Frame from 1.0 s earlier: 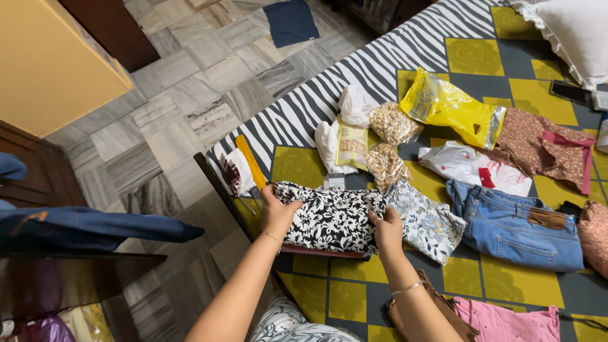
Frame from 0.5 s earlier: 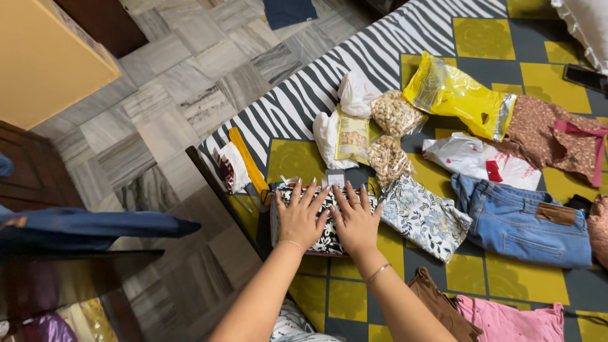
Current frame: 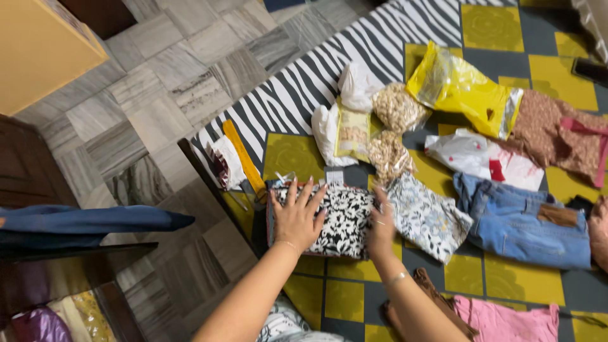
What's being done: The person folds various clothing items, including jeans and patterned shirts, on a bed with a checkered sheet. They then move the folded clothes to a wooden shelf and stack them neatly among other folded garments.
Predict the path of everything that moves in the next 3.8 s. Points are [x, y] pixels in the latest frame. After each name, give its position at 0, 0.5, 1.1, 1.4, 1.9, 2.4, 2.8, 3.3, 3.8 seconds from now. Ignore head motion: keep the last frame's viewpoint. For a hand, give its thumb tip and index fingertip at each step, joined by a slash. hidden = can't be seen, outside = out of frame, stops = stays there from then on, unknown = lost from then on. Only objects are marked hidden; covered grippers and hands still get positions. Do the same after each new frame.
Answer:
white shirt with pale blue flowers: [427, 217] [429, 211] [333, 207] [324, 220] [328, 214] [326, 216] [326, 214] [327, 220] [319, 215]
left hand: [323, 212]/[323, 186] [323, 212]/[323, 186] [330, 195]/[346, 183] [302, 198]/[324, 187] [292, 201]/[281, 182] [297, 199]/[280, 182] [287, 194]/[288, 188] [285, 197]/[269, 188] [313, 203]/[316, 180]
right hand: [369, 208]/[375, 186] [437, 209]/[434, 196] [334, 241]/[339, 219] [370, 214]/[368, 205] [370, 197]/[376, 191] [371, 196]/[375, 185] [372, 192]/[374, 189] [374, 202]/[386, 196] [323, 197]/[327, 177]

